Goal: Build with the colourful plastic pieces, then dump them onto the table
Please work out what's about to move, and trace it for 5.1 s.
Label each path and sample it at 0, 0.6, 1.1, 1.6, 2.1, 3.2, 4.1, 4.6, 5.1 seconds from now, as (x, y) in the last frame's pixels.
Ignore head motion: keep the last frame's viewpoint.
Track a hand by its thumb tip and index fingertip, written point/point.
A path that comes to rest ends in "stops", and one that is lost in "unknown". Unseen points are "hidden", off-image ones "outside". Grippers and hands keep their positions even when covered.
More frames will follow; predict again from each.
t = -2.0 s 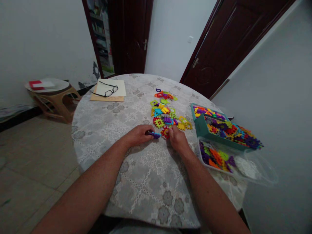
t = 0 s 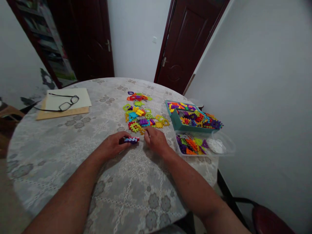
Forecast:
stack of purple, blue and red square pieces: (131, 140) (134, 140) (135, 142) (136, 145) (178, 117) hidden hidden hidden hidden
yellow flat plastic piece: (143, 131) (195, 140) (195, 142) (195, 142) hidden hidden hidden hidden hidden
stack of purple, green and red square pieces: (160, 137) (160, 137) (160, 137) (160, 137) (160, 137) (155, 137) (148, 140) (146, 142) (133, 143)
lime green square piece: (135, 127) (135, 127) (135, 127) (135, 127) (135, 127) (135, 127) (133, 129) (125, 135) (133, 143)
left hand: (133, 144)/(134, 140) (134, 144)/(135, 140) (136, 147)/(136, 142) (137, 149)/(137, 144) (137, 143)/(136, 141) (133, 141)/(134, 138) (136, 135)/(136, 124) (127, 140)/(130, 132) unknown
right hand: (146, 134)/(145, 134) (199, 139)/(197, 139) (149, 151)/(146, 138) (140, 149)/(138, 144) (179, 120)/(179, 116) (155, 143)/(155, 139) (149, 145)/(146, 136) (148, 147)/(144, 138) (139, 151)/(132, 142)

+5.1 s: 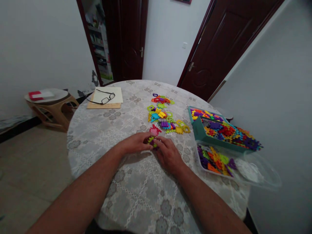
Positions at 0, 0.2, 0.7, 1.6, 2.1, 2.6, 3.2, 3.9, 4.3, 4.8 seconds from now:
stack of purple, green and red square pieces: (153, 142) (151, 141) (147, 135) (155, 136) (155, 140) (153, 139) stops
right hand: (157, 150)/(151, 141) (160, 148)/(156, 136) (156, 135)/(157, 127) (166, 134)/(162, 128) (168, 132)/(167, 129) (172, 128)/(171, 124) (157, 137)/(154, 138) (165, 131)/(165, 126) (162, 134)/(163, 133) (157, 134)/(158, 137)

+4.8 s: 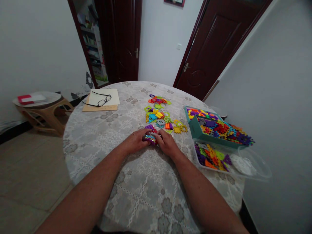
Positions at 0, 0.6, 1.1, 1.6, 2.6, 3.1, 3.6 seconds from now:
stack of purple, green and red square pieces: (151, 138) (149, 137) (160, 129) (207, 124) hidden hidden hidden
left hand: (148, 143)/(153, 132) (146, 142)/(152, 135) (151, 139)/(152, 127) (151, 139)/(152, 134) (148, 133)/(145, 134) (146, 131)/(142, 132) (146, 131)/(142, 134)
right hand: (155, 134)/(156, 137) (147, 144)/(147, 131) (160, 132)/(160, 123) (210, 120)/(214, 118) (158, 157)/(156, 154) stops

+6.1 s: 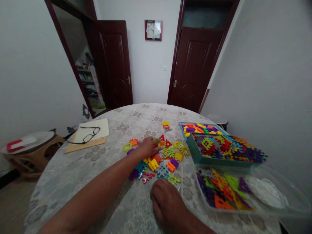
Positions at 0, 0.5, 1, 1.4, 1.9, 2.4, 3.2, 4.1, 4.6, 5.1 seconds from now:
heap of colourful plastic pieces: (152, 155) (156, 156) (160, 155) (161, 152) (156, 153) (154, 159) (154, 151) (150, 156) (147, 158) (149, 157)
left hand: (162, 148)/(160, 141) (166, 135)/(164, 133) (177, 125)/(169, 119) (183, 136)/(177, 131) (180, 156)/(181, 148) (165, 157)/(170, 155) (188, 164)/(191, 153) (159, 159)/(163, 156) (154, 159)/(155, 156) (134, 164)/(132, 168)
right hand: (156, 201)/(151, 200) (163, 188)/(158, 186) (157, 187)/(159, 170) (157, 186)/(159, 170) (160, 186)/(159, 171) (160, 187)/(156, 178) (158, 182)/(155, 166) (166, 180)/(161, 178) (168, 180)/(165, 174) (162, 192)/(157, 179)

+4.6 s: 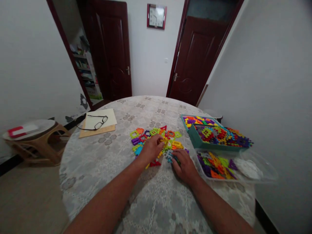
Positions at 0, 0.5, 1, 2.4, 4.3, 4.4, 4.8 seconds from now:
yellow ridged block: hidden (147, 162) (155, 160) (163, 163) (168, 160) (167, 159) (180, 152)
left hand: (163, 143)/(164, 141) (148, 146)/(145, 150) (154, 153)/(150, 159) (160, 169)/(160, 167) unknown
right hand: (175, 160)/(172, 155) (171, 168)/(166, 158) (183, 166)/(178, 159) (172, 160)/(171, 154) (172, 161)/(169, 152) (168, 163)/(166, 154) (179, 156)/(177, 150)

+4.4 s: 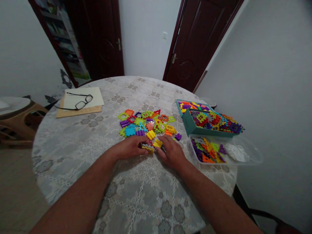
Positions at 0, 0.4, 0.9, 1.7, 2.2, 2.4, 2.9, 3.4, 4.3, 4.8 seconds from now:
stack of yellow and grey flat pieces: (148, 148) (148, 147) (149, 147) (148, 147) (148, 148) (148, 148) (148, 148) (150, 157) (152, 160) (153, 161)
yellow ridged block: (157, 143) (171, 137) (173, 136) hidden hidden hidden hidden hidden hidden hidden
orange ridged block: (168, 134) (168, 134) (168, 134) (167, 132) (169, 130) (186, 104) hidden hidden hidden hidden
right hand: (158, 147)/(157, 138) (170, 140)/(169, 134) (174, 138)/(174, 135) (167, 135)/(169, 131) (170, 130)/(170, 128) (187, 106)/(187, 105) (198, 100)/(200, 97) (153, 139)/(146, 134) (141, 139)/(138, 134) (141, 135)/(133, 128)

